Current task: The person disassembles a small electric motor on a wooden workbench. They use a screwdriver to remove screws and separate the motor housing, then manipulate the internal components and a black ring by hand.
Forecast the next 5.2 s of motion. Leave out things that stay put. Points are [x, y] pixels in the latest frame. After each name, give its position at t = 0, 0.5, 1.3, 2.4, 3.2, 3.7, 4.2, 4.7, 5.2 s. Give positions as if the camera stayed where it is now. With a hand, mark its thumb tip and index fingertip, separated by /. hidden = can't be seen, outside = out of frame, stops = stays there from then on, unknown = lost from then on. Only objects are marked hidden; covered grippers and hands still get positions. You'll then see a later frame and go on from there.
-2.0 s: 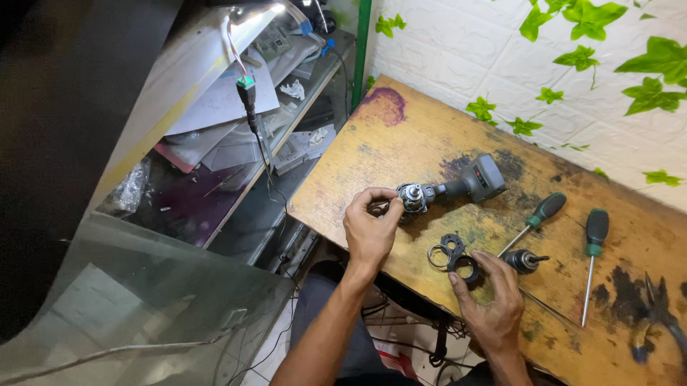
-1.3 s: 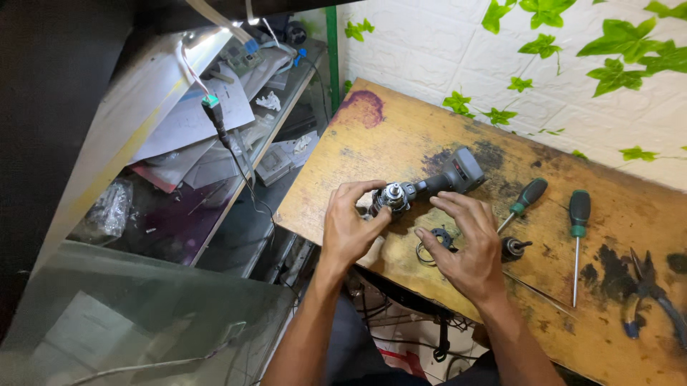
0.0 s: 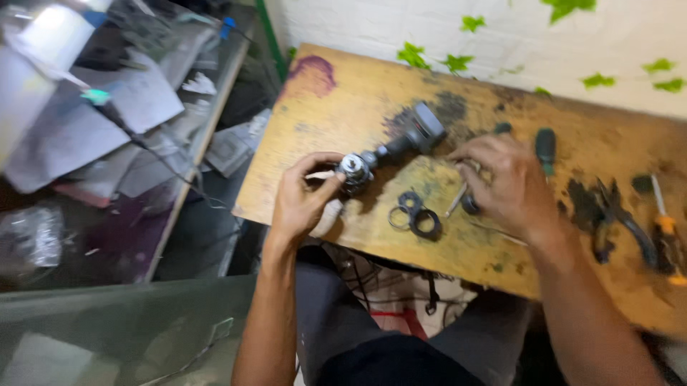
grey cordless drill body: [386, 152] [392, 152] [388, 151] [373, 162] [384, 153] stops
green and black screwdriver: [468, 184] [487, 168] [423, 165] [383, 152] [411, 176] [399, 193] [392, 219] stops
right hand: [460, 168]/[453, 162] [485, 178]/[475, 165] [448, 165]/[422, 142] [402, 155]/[425, 162] [424, 164]/[430, 170] [427, 184]/[435, 186] [433, 223]/[418, 190] [427, 228]/[419, 200] [433, 230]/[420, 200]

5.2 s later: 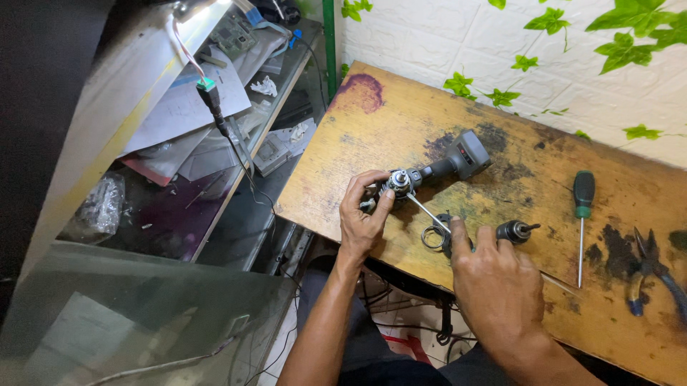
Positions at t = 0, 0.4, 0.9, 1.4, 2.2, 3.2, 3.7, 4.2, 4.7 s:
green and black screwdriver: [451, 232] [448, 236] [454, 229] [453, 221] [450, 225] [452, 224] [460, 220] [462, 212] [458, 209]
right hand: [469, 251]/[458, 221] [452, 254]/[456, 224] [458, 246]/[463, 214] [478, 237]/[468, 207] [473, 241]/[464, 216] [473, 236]/[463, 222] [481, 233]/[472, 207] [472, 213]/[477, 209] [483, 222]/[461, 199]

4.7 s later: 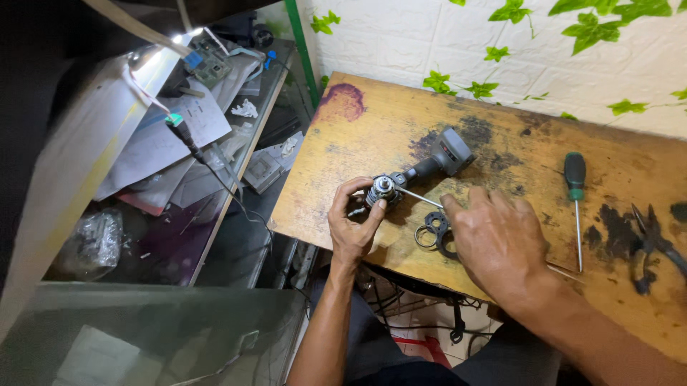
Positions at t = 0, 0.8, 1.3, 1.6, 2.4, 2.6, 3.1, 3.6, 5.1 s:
grey cordless drill body: [415, 172] [404, 173] [395, 175] [391, 175] [387, 183] stops
green and black screwdriver: [444, 208] [488, 184] [470, 186] [455, 191] [395, 209] stops
right hand: [471, 218]/[448, 197] [498, 174]/[510, 180] [489, 183]/[492, 192] [465, 190]/[466, 188] [384, 192]/[379, 183] [387, 194]/[383, 184] [388, 188]/[390, 186] [389, 188]/[393, 187] [399, 186]/[399, 191]

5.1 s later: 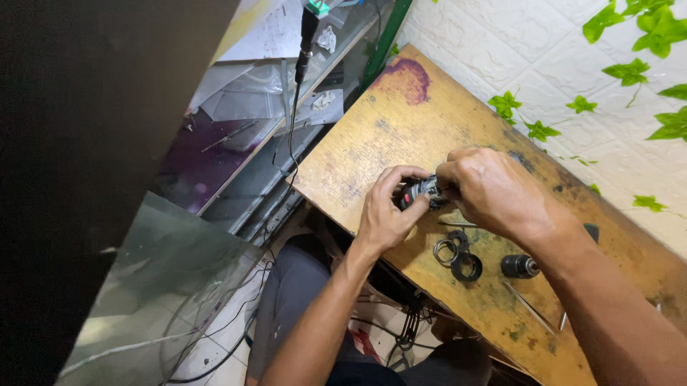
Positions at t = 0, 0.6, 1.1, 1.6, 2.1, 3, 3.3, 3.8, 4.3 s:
grey cordless drill body: [440, 191] [440, 189] [441, 191] [439, 188] [449, 188] [470, 186] [470, 185] [474, 184] [463, 184]
metal coil spring ring: [444, 251] [444, 251] [444, 251] [444, 251] [444, 251] [444, 251] [450, 238] [456, 184] [452, 188]
left hand: [426, 196]/[426, 173] [425, 219]/[422, 193] [432, 221]/[424, 193] [438, 194]/[435, 168] [434, 184]/[431, 168] [430, 186]/[427, 164] stops
right hand: [455, 196]/[455, 202] [454, 194]/[453, 199] [453, 186]/[452, 195] [453, 195]/[451, 195] [457, 195]/[452, 182] [443, 266]/[443, 241] [452, 251]/[449, 249] [455, 204]/[459, 191] [469, 189]/[453, 181]

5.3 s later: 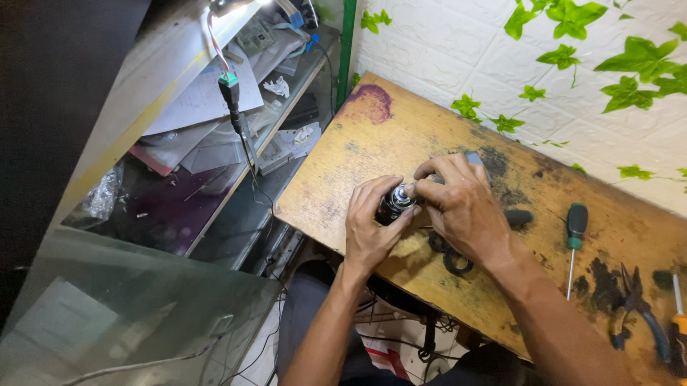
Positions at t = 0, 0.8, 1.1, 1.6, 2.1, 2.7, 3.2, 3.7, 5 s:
grey cordless drill body: [427, 188] [426, 189] [426, 189] [417, 190] [418, 189] [421, 187] [423, 187] [427, 188] [441, 189]
black plastic collar ring: [458, 261] [458, 261] [458, 261] [458, 261] [458, 261] [458, 261] [458, 261] [458, 261] [420, 188]
left hand: [419, 209]/[401, 178] [418, 207]/[405, 180] [416, 207]/[405, 181] [418, 213]/[400, 169] [412, 207]/[400, 179] [412, 207]/[398, 178] [406, 200]/[398, 173] [411, 193]/[407, 185] [411, 193]/[405, 188]
right hand: [425, 199]/[418, 206] [425, 200]/[420, 204] [427, 198]/[421, 205] [426, 198]/[417, 204] [429, 199]/[418, 203] [429, 198]/[420, 205] [430, 195]/[420, 204] [431, 195]/[421, 202] [419, 207]/[418, 186]

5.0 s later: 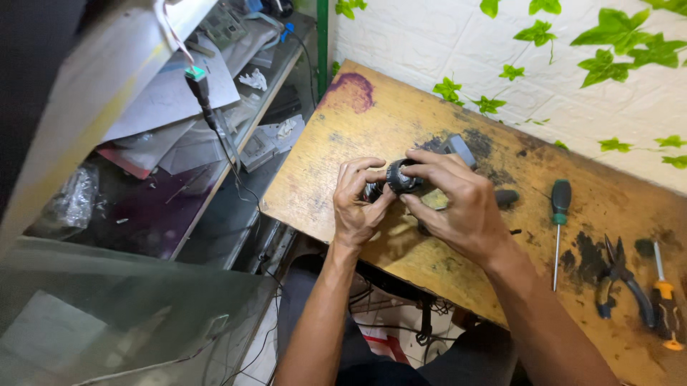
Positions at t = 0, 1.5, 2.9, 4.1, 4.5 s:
grey cordless drill body: [425, 175] [412, 173] [408, 172] [406, 168] [406, 166]
black plastic collar ring: [404, 176] [381, 187] [395, 184] [398, 179] [394, 178]
left hand: [395, 181]/[389, 177] [393, 207]/[369, 163] [404, 209]/[378, 172] [414, 192]/[397, 162] [411, 190]/[396, 159]
right hand: [403, 195]/[401, 173] [392, 200]/[401, 190] [411, 181]/[400, 168] [414, 177]/[409, 175] [413, 176]/[408, 173]

